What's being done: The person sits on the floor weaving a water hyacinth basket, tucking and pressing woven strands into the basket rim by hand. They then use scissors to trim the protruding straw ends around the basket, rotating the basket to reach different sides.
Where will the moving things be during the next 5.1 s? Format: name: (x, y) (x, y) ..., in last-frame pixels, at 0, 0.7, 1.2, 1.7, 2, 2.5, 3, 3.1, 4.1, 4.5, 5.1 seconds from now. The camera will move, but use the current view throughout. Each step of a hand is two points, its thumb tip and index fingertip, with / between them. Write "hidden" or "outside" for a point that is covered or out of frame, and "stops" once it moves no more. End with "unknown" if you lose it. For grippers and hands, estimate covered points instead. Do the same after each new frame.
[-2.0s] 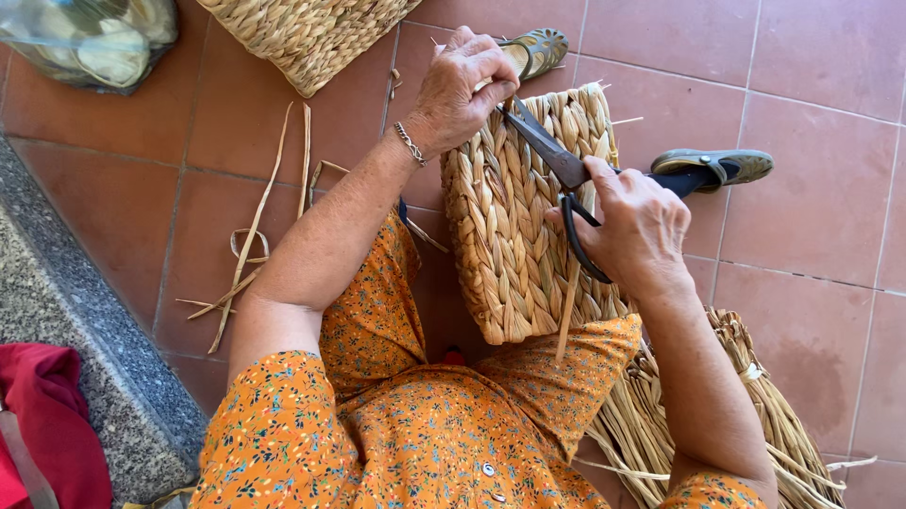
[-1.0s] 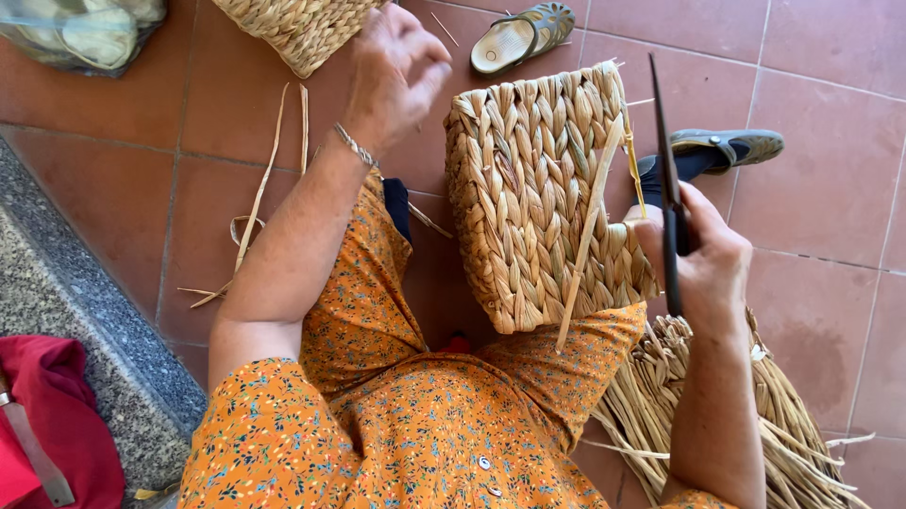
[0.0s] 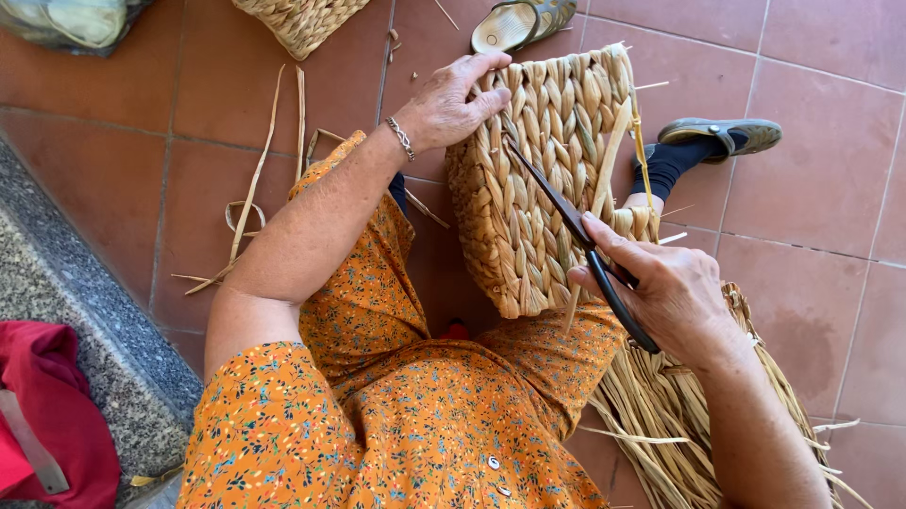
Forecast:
woven water hyacinth basket with handle cutouts: (546, 181) (546, 181) (523, 183) (491, 158) (468, 155) (461, 172) (463, 172) (464, 171) (488, 190) (484, 216) (488, 206)
large black-handled scissors: (582, 238) (637, 264) (679, 287) (627, 267) (613, 329) (575, 310) (567, 305) (568, 303) (616, 239) (607, 215) (607, 215)
left hand: (504, 99)/(503, 64) (513, 130)/(508, 62) (468, 103)/(451, 76) (428, 80)/(428, 53) (392, 76)/(400, 54) (387, 93)/(394, 57) (389, 95)/(398, 59) (392, 94)/(399, 58) (418, 119)/(423, 85) (425, 147)/(428, 100) (424, 137)/(429, 91)
right hand: (575, 277)/(583, 216) (624, 302)/(642, 244) (649, 292)/(663, 276) (600, 280)/(615, 257) (630, 366)/(594, 310) (584, 345)/(563, 290) (560, 333)/(557, 291) (555, 329)/(557, 291) (598, 255)/(624, 222) (588, 231)/(604, 196) (573, 245)/(596, 210)

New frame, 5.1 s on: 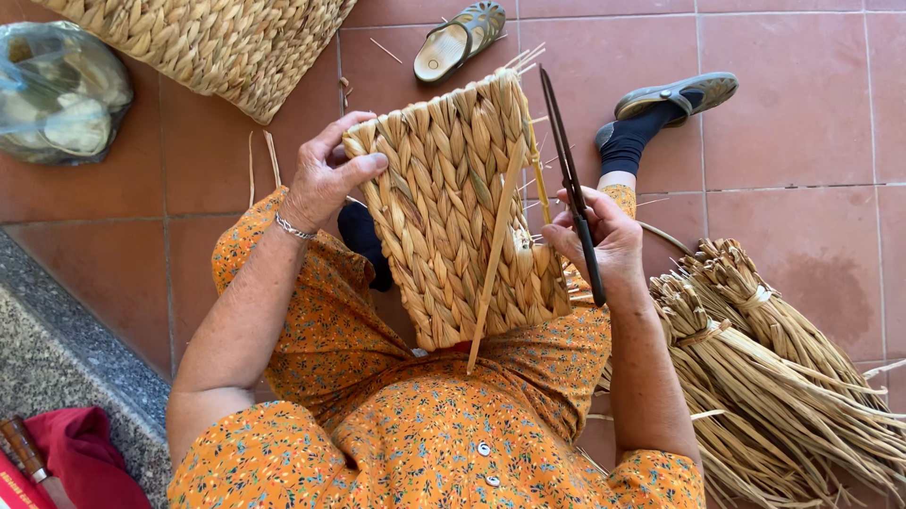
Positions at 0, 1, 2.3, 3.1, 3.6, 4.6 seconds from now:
woven water hyacinth basket with handle cutouts: (456, 212) (465, 114) (467, 148) (473, 149) (466, 143) (460, 141)
large black-handled scissors: (575, 195) (576, 208) (515, 228) (511, 199) (505, 204) (558, 180)
left hand: (379, 162)/(377, 120) (428, 200)/(408, 144) (450, 164)/(439, 134) (462, 157)/(430, 113) (457, 154)/(430, 113) (477, 149)/(464, 130)
right hand: (548, 232)/(563, 193) (547, 219)/(562, 203) (506, 243)/(513, 206) (493, 202)/(512, 198) (485, 193)/(495, 200) (541, 220)/(571, 172)

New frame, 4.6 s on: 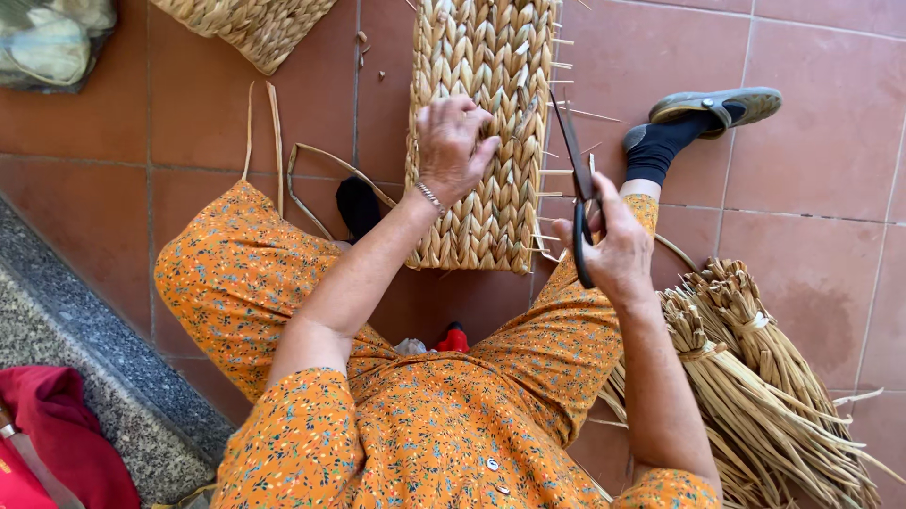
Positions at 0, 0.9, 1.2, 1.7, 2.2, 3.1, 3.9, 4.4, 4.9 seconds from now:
woven water hyacinth basket with handle cutouts: (481, 127) (468, 126) (466, 123) (468, 123) (467, 140) (462, 138) (467, 138) (474, 151) (474, 151)
large black-handled scissors: (582, 187) (576, 174) (554, 152) (555, 161) (582, 225) (562, 223) (543, 208) (577, 223) (587, 240)
left hand: (499, 139)/(488, 116) (517, 110)/(507, 111) (526, 122)/(516, 118) (508, 119)/(504, 118) (465, 165)/(479, 158) (486, 164)/(495, 161) (485, 167)/(497, 162) (459, 175)/(466, 168) (417, 159)/(419, 156)
right hand: (557, 227)/(597, 180) (567, 204)/(594, 162) (557, 186)/(572, 135) (553, 192)/(574, 146) (567, 256)/(599, 214) (570, 256)/(579, 211) (550, 239)/(556, 191) (560, 252)/(587, 211) (570, 273)/(601, 233)

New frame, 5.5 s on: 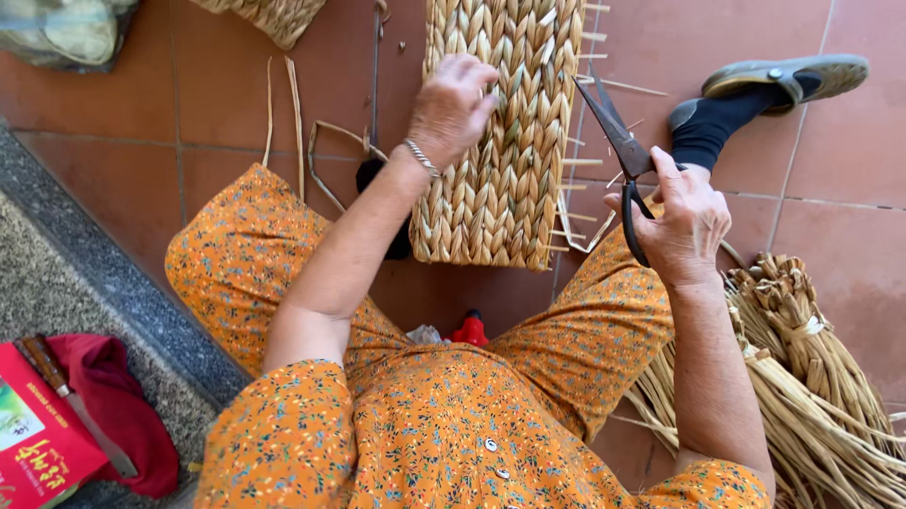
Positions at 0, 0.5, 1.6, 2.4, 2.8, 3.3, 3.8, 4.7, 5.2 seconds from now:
woven water hyacinth basket with handle cutouts: (498, 124) (496, 105) (494, 108) (491, 105) (498, 101) stops
large black-handled scissors: (633, 160) (614, 111) (622, 104) (582, 95) (598, 97) (603, 63) (541, 38) (607, 40) (663, 182)
left hand: (494, 95)/(493, 76) (536, 29)/(546, 7) (505, 41)/(522, 35) (562, 45)/(556, 34) outside outside outside outside (419, 92)/(406, 77)
right hand: (606, 197)/(656, 151) (593, 153)/(636, 101) (597, 144)/(643, 95) (581, 134)/(602, 74) (582, 135)/(617, 83) (581, 109)/(626, 51) (533, 85)/(560, 19) (582, 68)/(610, 25) (648, 203)/(650, 184)

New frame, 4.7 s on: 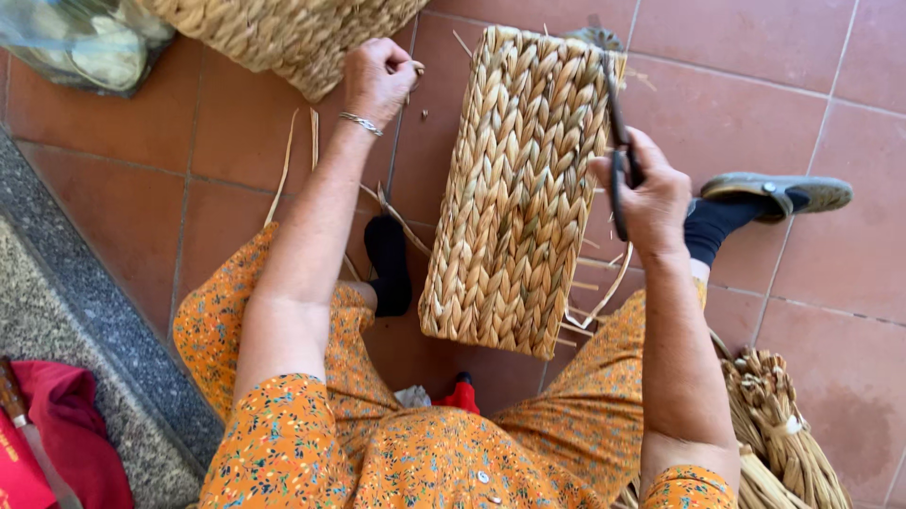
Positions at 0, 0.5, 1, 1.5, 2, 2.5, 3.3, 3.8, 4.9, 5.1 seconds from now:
woven water hyacinth basket with handle cutouts: (521, 192) (521, 192) (521, 192) (521, 192) (521, 192) (521, 192) (506, 237) (516, 195) (564, 208) (564, 224)
large black-handled scissors: (619, 144) (659, 277) (543, 304) (500, 272) (489, 257) (534, 276) (586, 337) (569, 343) (609, 354) (654, 391)
left hand: (419, 46)/(417, 52) (435, 160)/(424, 144) (458, 184)/(453, 186) (466, 186)/(460, 188) (469, 187)/(463, 190) (431, 160)/(436, 173) (461, 166)/(444, 135) (509, 115)/(487, 85) (488, 287)/(456, 220) (485, 310)/(457, 256)
right hand: (594, 165)/(623, 131) (645, 296)/(647, 275) (560, 327)/(528, 299) (522, 271)/(479, 278) (506, 248)/(469, 260) (535, 276)/(512, 266) (552, 337)/(569, 327) (541, 339)/(561, 330) (590, 344)/(611, 339) (631, 386)/(651, 372)

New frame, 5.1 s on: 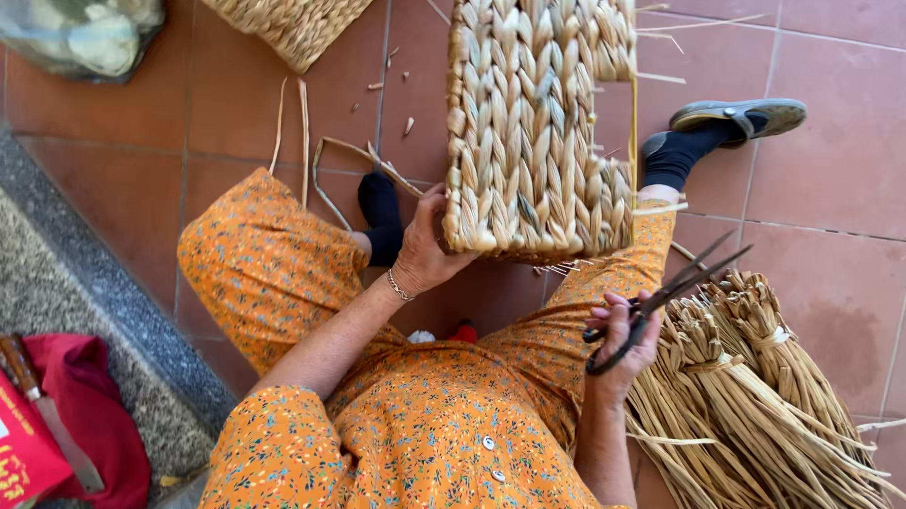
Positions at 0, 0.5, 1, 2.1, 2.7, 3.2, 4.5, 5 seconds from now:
woven water hyacinth basket with handle cutouts: (541, 124) (535, 173) (523, 183) (523, 183) (523, 183) (523, 183) (523, 183) (518, 177)
large black-handled scissors: (646, 307) (589, 341) (538, 361) (494, 320) (468, 329) (598, 332) (577, 200) (685, 254)
left hand: (479, 246)/(448, 193) (452, 277)/(445, 244) (456, 241)/(451, 239) (475, 251)/(468, 251) (414, 227)/(422, 229) (496, 183)/(495, 164) (521, 121)/(513, 121) (463, 181)/(426, 108)
right hand: (624, 304)/(642, 291) (624, 400)/(564, 329) (564, 405)/(523, 353) (499, 331)/(481, 316) (456, 358)/(459, 325) (557, 363)/(607, 312) (554, 237)/(599, 182) (649, 276)/(703, 244)

